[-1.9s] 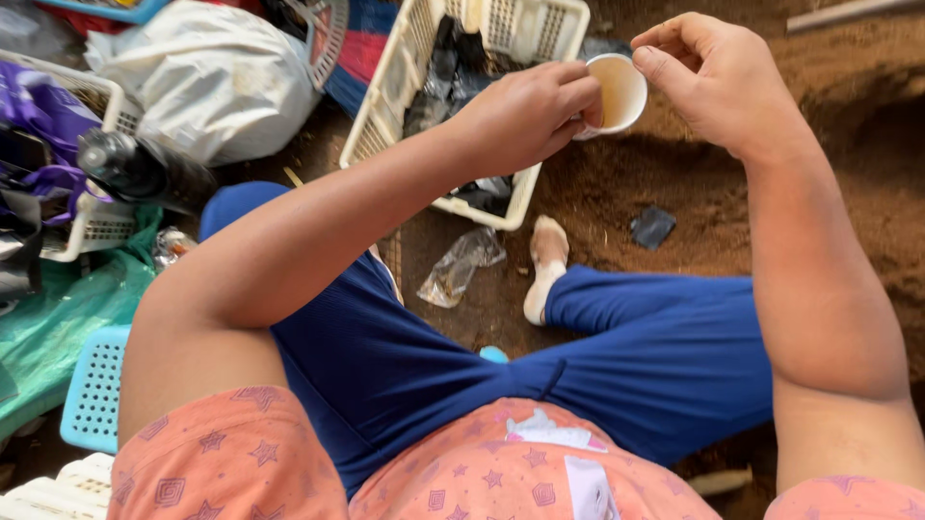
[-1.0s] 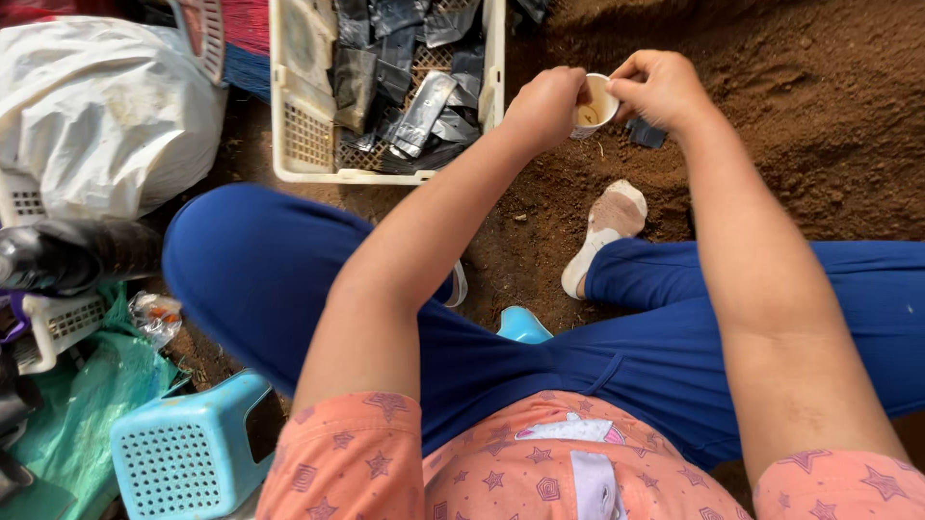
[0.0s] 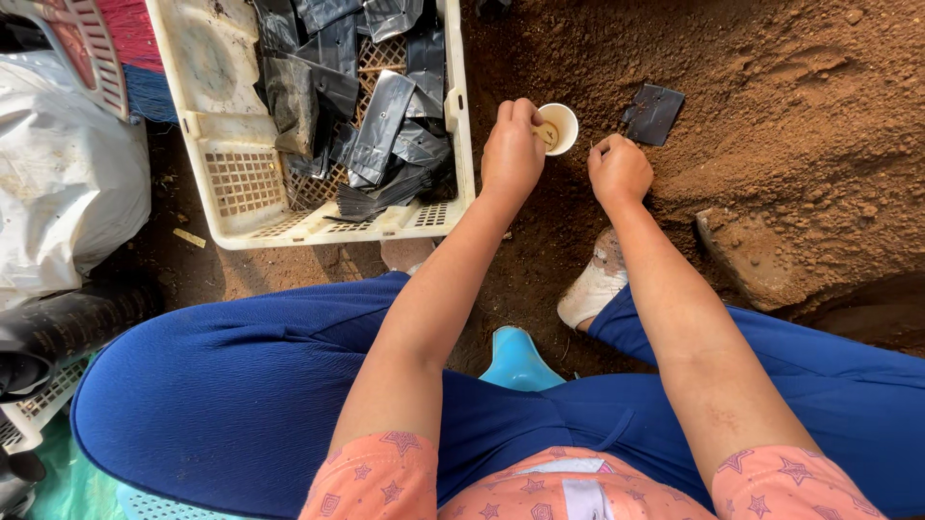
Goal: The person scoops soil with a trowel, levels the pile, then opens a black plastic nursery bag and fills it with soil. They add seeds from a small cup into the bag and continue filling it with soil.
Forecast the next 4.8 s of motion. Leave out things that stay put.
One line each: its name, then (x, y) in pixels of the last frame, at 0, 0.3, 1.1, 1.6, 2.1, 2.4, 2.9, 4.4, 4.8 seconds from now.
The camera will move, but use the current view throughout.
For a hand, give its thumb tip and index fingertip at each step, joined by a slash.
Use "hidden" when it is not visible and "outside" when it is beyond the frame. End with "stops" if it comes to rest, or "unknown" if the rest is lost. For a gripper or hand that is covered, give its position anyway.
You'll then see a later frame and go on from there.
left hand: (533, 137)/(533, 121) (535, 127)/(525, 110) (531, 110)/(519, 96) (528, 110)/(514, 96) (533, 105)/(517, 94) (534, 107)/(518, 97) (541, 115)/(524, 104) (534, 104)/(516, 93) (534, 107)/(518, 96)
right hand: (591, 145)/(598, 147) (595, 125)/(596, 125) (534, 204)/(539, 196) (500, 242)/(498, 226) (551, 146)/(559, 139) (568, 91)/(572, 81) (535, 32)/(542, 31) (608, 148)/(609, 146) (573, 147)/(579, 143)

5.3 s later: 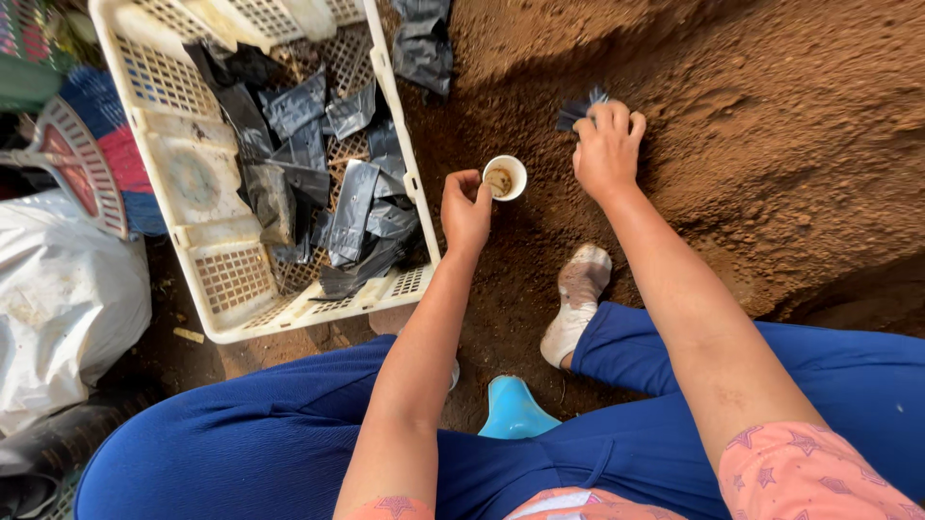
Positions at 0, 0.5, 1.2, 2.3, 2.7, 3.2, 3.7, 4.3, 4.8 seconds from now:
black plastic nursery bag: (582, 113) (657, 119) (844, 158) (657, 237) (659, 242) (649, 250) (654, 240) (633, 191) (619, 184)
trowel with wooden handle: hidden hidden hidden (824, 351) (824, 351) (824, 351) (816, 353) (919, 339) (727, 296)
flat brown brick: (707, 278) (707, 278) (707, 278) (774, 311) (787, 314) (807, 335) (835, 347) stops
left hand: (489, 179)/(475, 170) (565, 169)/(550, 150) (849, 116)/(831, 112) (677, 209)/(664, 214) (663, 229)/(646, 234) (651, 237)/(633, 240) (663, 218)/(647, 226) (619, 167)/(623, 180) (604, 158)/(610, 166)
right hand: (576, 135)/(574, 117) (652, 117)/(675, 85) (824, 205)/(903, 138) (706, 304)/(755, 296) (688, 304)/(741, 304) (680, 313)/(716, 322) (768, 356)/(805, 364) (889, 354)/(863, 357) (730, 327)/(746, 298)

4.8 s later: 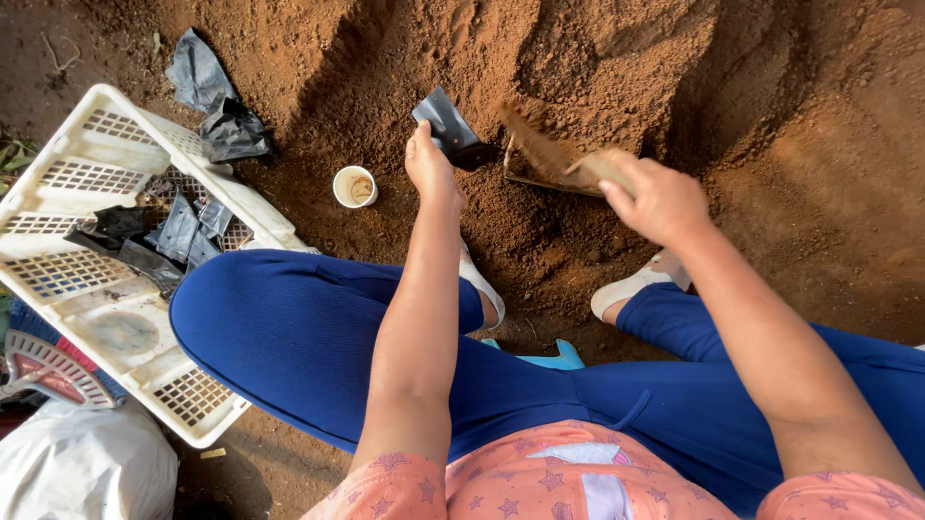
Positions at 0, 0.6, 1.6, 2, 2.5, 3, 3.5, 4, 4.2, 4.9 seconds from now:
black plastic nursery bag: (449, 127) (468, 125) (509, 114) (601, 125) (605, 117) (632, 154) (636, 148) (626, 125) (646, 123) (634, 124)
trowel with wooden handle: (567, 163) (594, 177) (762, 159) (835, 162) stops
left hand: (419, 114)/(432, 117) (438, 111)/(452, 114) (490, 107)/(495, 113) (558, 118)/(559, 123) (590, 133)/(598, 110) (628, 146)/(619, 150) (600, 133)/(600, 139) (615, 122)/(616, 121) (632, 134)/(627, 132) (614, 111)/(614, 119)
right hand: (604, 185)/(604, 153) (627, 206)/(630, 175) (778, 199)/(802, 172) (632, 150)/(618, 144) (607, 112)/(595, 118) (628, 120)/(619, 131) (687, 94)/(669, 138) (634, 115)/(627, 116) (648, 112)/(639, 121) (665, 107)/(653, 132)

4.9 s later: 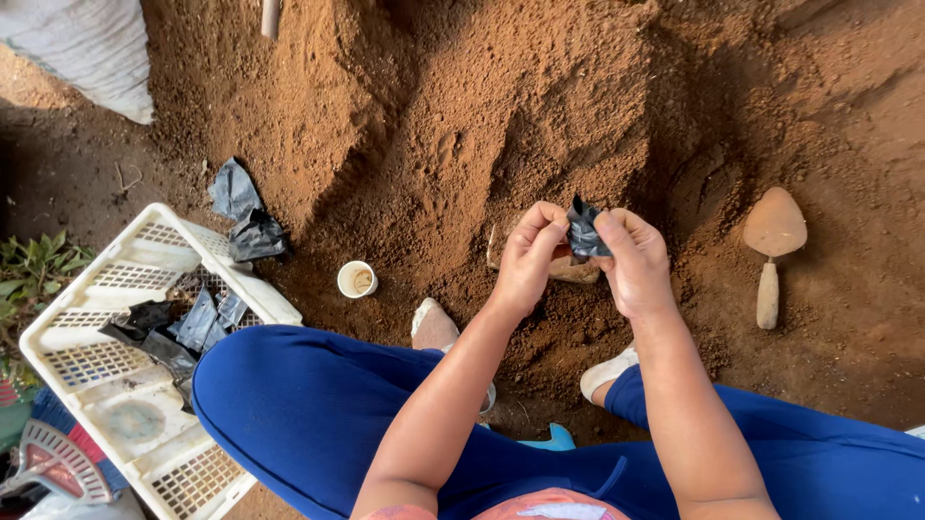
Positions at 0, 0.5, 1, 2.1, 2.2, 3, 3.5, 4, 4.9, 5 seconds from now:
black plastic nursery bag: (584, 230) (588, 218) (577, 218) (570, 230) (570, 231) (571, 209) (566, 215) (563, 227) (539, 256) (541, 258)
left hand: (565, 221)/(568, 226) (560, 225)/(549, 223) (553, 226)/(536, 215) (553, 229)/(531, 231) (553, 230)/(532, 232) (555, 232)/(549, 201) (556, 231)/(537, 216) (543, 230)/(526, 247) (518, 251)/(519, 237) (516, 249)/(521, 232)
right hand: (606, 217)/(600, 236) (621, 221)/(627, 228) (599, 223)/(618, 222) (591, 223)/(615, 255) (587, 227)/(613, 254) (572, 231)/(585, 220) (582, 218)/(601, 220) (580, 229)/(608, 250) (667, 210)/(647, 209) (666, 202)/(641, 201)

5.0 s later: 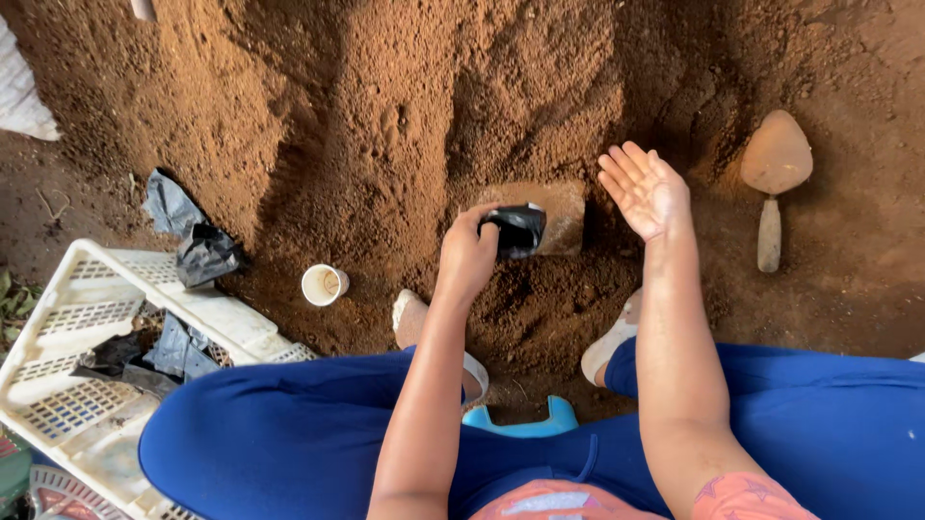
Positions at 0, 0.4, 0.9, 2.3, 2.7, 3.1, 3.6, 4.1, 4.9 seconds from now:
black plastic nursery bag: (516, 231) (499, 214) (519, 183) (643, 94) (556, 187) (535, 197) (518, 203) (517, 202) (529, 208)
left hand: (487, 225)/(490, 204) (473, 221)/(487, 208) (490, 203)/(507, 170) (622, 119)/(638, 69) (538, 192)/(556, 160) (512, 210)/(527, 175) (474, 177)/(487, 153) (453, 177)/(492, 158) (450, 176)/(519, 166)
right hand: (651, 144)/(623, 142) (648, 81)/(612, 128) (654, 65)/(621, 70) (736, 46)/(700, 48) (581, 147)/(611, 123) (561, 130)/(553, 151) (512, 222)/(533, 210) (526, 191)/(536, 197) (538, 206)/(551, 202)

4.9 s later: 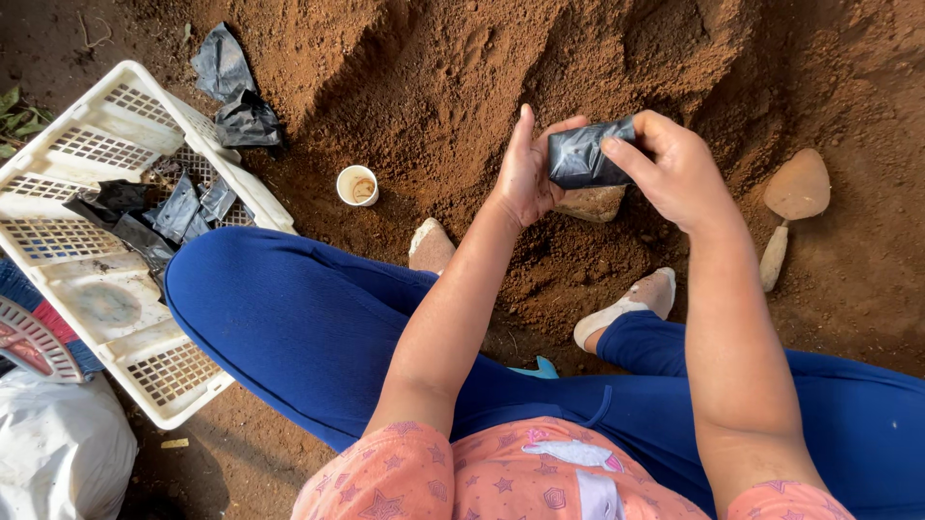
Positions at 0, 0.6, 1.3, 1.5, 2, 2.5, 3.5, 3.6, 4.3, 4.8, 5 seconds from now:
black plastic nursery bag: (591, 155) (614, 157) (620, 159) (619, 158) (631, 146) (625, 143) (585, 162) (589, 154) (593, 176) stops
left hand: (524, 106)/(588, 119) (536, 101)/(602, 101) (546, 105)/(620, 122) (550, 109)/(607, 127) (542, 99)/(606, 96) (570, 137)/(603, 98) (523, 138)/(564, 131) (521, 142)/(548, 136) (595, 35)/(568, 44) (640, 110)/(626, 109) (581, 171)/(591, 168)
right hand: (608, 147)/(616, 151) (635, 133)/(636, 139) (626, 152)/(631, 152) (647, 125)/(641, 133) (640, 129)/(645, 132) (641, 124)/(637, 122) (587, 155)/(604, 163) (571, 173)/(590, 178) (681, 72)/(674, 68) (723, 84)/(692, 71) (733, 79)/(695, 71)

